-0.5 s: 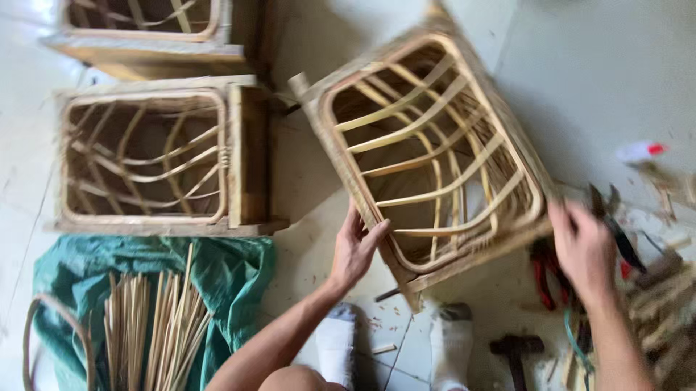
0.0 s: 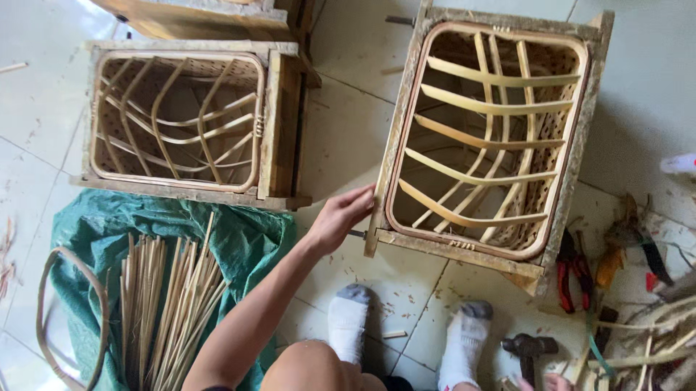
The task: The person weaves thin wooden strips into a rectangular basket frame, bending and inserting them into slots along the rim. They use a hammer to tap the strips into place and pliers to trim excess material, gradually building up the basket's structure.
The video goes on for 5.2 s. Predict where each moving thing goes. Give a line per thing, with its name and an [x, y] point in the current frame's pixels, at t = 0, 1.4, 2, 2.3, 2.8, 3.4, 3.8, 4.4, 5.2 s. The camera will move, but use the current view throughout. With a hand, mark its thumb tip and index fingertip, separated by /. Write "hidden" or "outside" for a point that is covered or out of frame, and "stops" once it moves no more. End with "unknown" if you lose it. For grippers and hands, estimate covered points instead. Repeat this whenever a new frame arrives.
wooden mold with woven basket: [489, 143] [477, 137] [477, 133] [483, 143] [482, 144] [469, 137] [472, 139] [478, 145] [472, 152]
dark metal hammer: [527, 356] [532, 292] [493, 271] [435, 261] [389, 199] [483, 285] [569, 261] [609, 161] [627, 42]
left hand: [367, 195]/[378, 184] [395, 249]/[430, 233] [369, 221]/[366, 194] [348, 215]/[352, 197] [344, 219]/[351, 200] [409, 258]/[412, 220] [393, 250]/[432, 233] [412, 259]/[420, 220] [383, 208]/[374, 185]
right hand: [538, 342]/[537, 335] [547, 328]/[543, 309] [502, 303]/[507, 267] [458, 297]/[449, 257] [412, 229]/[406, 195] [503, 321]/[508, 288] [573, 301]/[576, 282] [603, 198]/[598, 180] [617, 78]/[619, 69]

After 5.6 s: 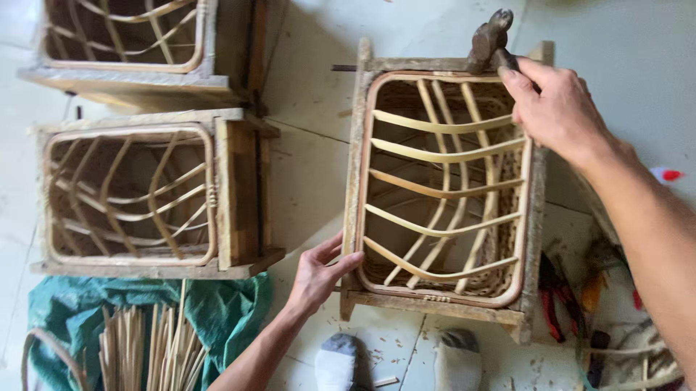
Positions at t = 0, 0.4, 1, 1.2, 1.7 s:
wooden mold with woven basket: [444, 187] [447, 181] [445, 181] [443, 185] [428, 214]
dark metal hammer: [498, 54] [352, 84] [574, 376] [524, 383] [537, 384]
left hand: [359, 258]/[350, 228] [356, 257]/[345, 225] [385, 318]/[372, 281] [393, 310]/[385, 287] [355, 332]/[352, 306]
right hand: [509, 82]/[508, 77] [370, 103]/[372, 106] outside/[576, 390] outside [613, 358]/[611, 356]

